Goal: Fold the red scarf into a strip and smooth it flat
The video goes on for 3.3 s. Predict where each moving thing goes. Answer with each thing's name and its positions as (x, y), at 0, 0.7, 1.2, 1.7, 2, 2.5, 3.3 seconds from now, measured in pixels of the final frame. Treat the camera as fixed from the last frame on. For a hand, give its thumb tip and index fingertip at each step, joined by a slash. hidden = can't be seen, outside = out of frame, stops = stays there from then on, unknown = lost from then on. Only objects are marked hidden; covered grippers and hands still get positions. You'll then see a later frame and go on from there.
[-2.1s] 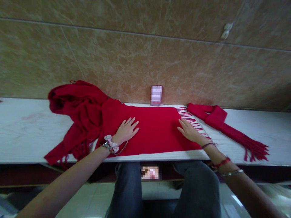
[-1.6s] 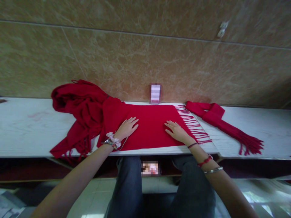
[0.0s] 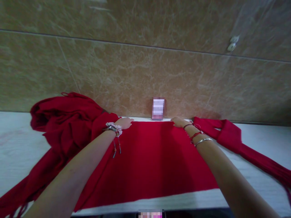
red fringed scarf: (146, 157) (146, 157) (146, 156) (149, 166) (150, 168) (149, 173) (151, 145)
left hand: (132, 124)/(135, 122) (126, 123)/(128, 123) (120, 121)/(121, 121) (109, 161)/(115, 158) (108, 161)/(114, 160) (130, 167)/(129, 163) (145, 142)/(146, 133)
right hand: (174, 124)/(170, 122) (176, 123)/(172, 122) (186, 123)/(184, 122) (203, 155)/(200, 157) (208, 157)/(201, 155) (203, 173)/(197, 168) (173, 141)/(170, 134)

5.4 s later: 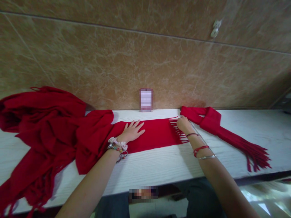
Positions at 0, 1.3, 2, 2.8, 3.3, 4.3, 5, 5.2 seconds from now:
red fringed scarf: (143, 136) (144, 137) (144, 136) (142, 128) (139, 130) (137, 131) stops
left hand: (144, 130)/(144, 123) (146, 131)/(148, 123) (153, 136)/(154, 129) (150, 138)/(153, 138) (153, 144)/(158, 138) (153, 144)/(162, 133) (159, 145)/(164, 144) (161, 143)/(162, 143)

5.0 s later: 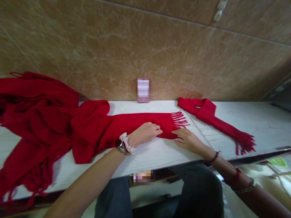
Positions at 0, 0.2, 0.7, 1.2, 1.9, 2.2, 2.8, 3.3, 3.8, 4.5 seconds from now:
red fringed scarf: (134, 123) (133, 123) (133, 123) (134, 124) (134, 124) (134, 125) (133, 129) (139, 129) (139, 129) (135, 125)
left hand: (156, 134)/(161, 133) (158, 133)/(159, 132) (159, 133)/(159, 133) (161, 134)/(162, 134) (161, 136)/(161, 137) (159, 140)/(163, 139) (167, 117)/(168, 118) (168, 117)/(168, 116) (170, 115)/(171, 111) (163, 139)/(165, 127)
right hand: (175, 139)/(171, 134) (171, 139)/(169, 133) (177, 131)/(171, 132) (181, 130)/(176, 132) (180, 132)/(177, 134) (182, 138)/(178, 139) (181, 139)/(178, 141) (181, 136)/(178, 139) (182, 134)/(179, 138) (183, 134)/(179, 136)

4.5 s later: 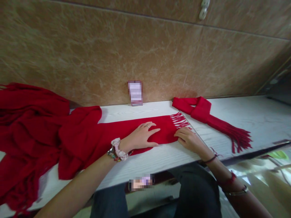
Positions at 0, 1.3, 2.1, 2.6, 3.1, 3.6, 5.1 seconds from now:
red fringed scarf: (128, 130) (128, 130) (128, 130) (128, 130) (128, 127) (137, 115) (130, 116)
left hand: (157, 142)/(159, 129) (150, 139)/(157, 134) (150, 140)/(157, 135) (149, 140)/(155, 136) (145, 128)/(150, 125) (122, 114)/(129, 114) (103, 116)/(107, 115)
right hand: (178, 136)/(174, 138) (179, 134)/(174, 134) (179, 134)/(174, 134) (182, 135)/(175, 136) (181, 120)/(176, 120) (182, 97)/(178, 98) (179, 100)/(178, 101)

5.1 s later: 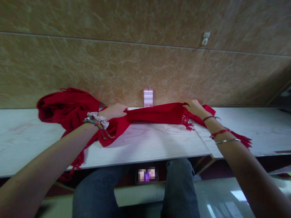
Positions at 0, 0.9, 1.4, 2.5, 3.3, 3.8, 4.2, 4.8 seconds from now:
red fringed scarf: (144, 115) (143, 117) (144, 117) (143, 112) (143, 129) (147, 129) stops
left hand: (125, 113)/(127, 113) (123, 115)/(124, 115) (123, 115)/(124, 115) (118, 102)/(120, 101) unknown
right hand: (184, 105)/(182, 106) (185, 106)/(184, 107) (185, 107)/(183, 108) (191, 101)/(188, 100) (194, 130)/(189, 132) (162, 125)/(160, 120) (159, 123)/(159, 117) (161, 125)/(159, 119)

